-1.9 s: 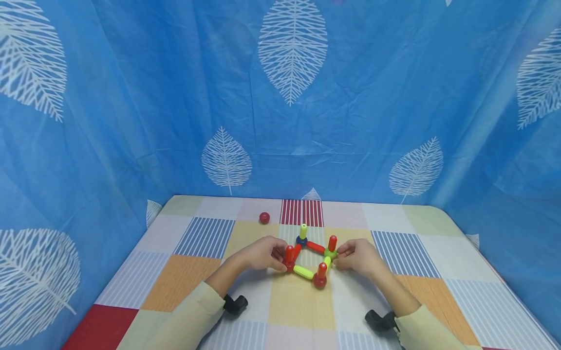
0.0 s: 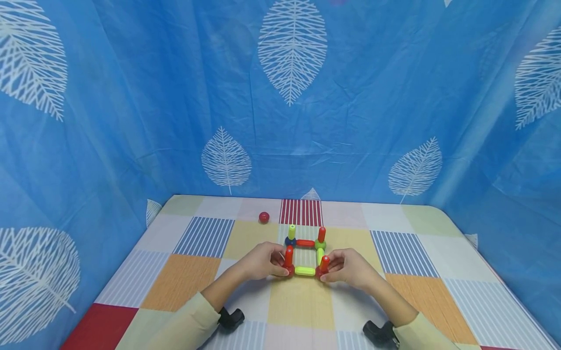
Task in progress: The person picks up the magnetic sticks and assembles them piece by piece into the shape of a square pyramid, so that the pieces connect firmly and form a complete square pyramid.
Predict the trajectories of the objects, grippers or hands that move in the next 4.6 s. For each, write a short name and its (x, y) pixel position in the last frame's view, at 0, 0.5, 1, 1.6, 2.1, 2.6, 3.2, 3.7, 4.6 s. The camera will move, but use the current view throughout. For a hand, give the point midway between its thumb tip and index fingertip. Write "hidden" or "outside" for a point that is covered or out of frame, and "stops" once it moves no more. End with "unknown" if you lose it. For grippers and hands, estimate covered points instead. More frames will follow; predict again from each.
left hand: (290, 272) (292, 261) (297, 258) (299, 257) (290, 236) (302, 240) (302, 242) (301, 242) (269, 214)
right hand: (324, 275) (325, 267) (318, 259) (315, 257) (325, 237) (316, 241) (315, 243) (316, 243) (325, 261)

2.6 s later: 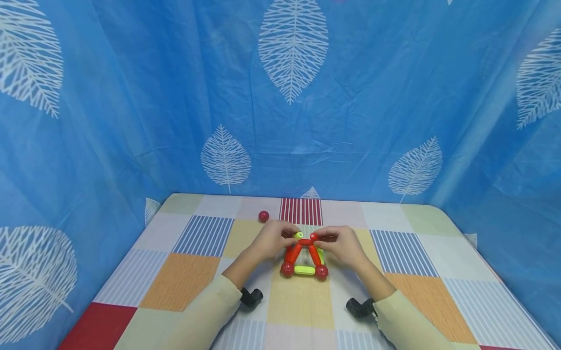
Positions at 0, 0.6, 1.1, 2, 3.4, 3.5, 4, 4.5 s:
red magnetic ball: (264, 216) (264, 216) (264, 216) (263, 215) (263, 216) (264, 216) (278, 222) (290, 229)
left hand: (302, 239) (302, 242) (301, 242) (269, 213) (268, 217) (268, 217) (281, 222) (294, 229)
right hand: (316, 241) (315, 243) (316, 243) (325, 261) (322, 274) stops

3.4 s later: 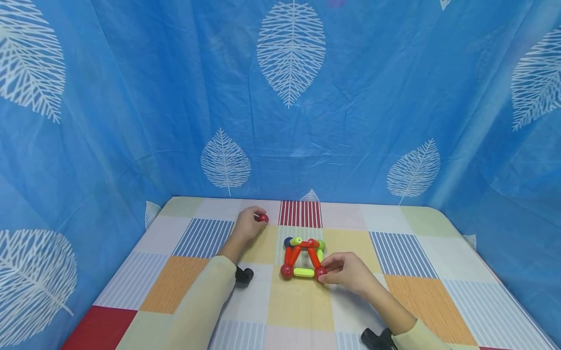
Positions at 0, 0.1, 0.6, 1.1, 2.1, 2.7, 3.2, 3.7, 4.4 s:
red magnetic ball: (263, 219) (264, 219) (277, 224) (289, 231) (303, 239) (305, 242) stops
left hand: (267, 219) (268, 219) (280, 224) (294, 231) (310, 242) (305, 245) (299, 263) (299, 264) unknown

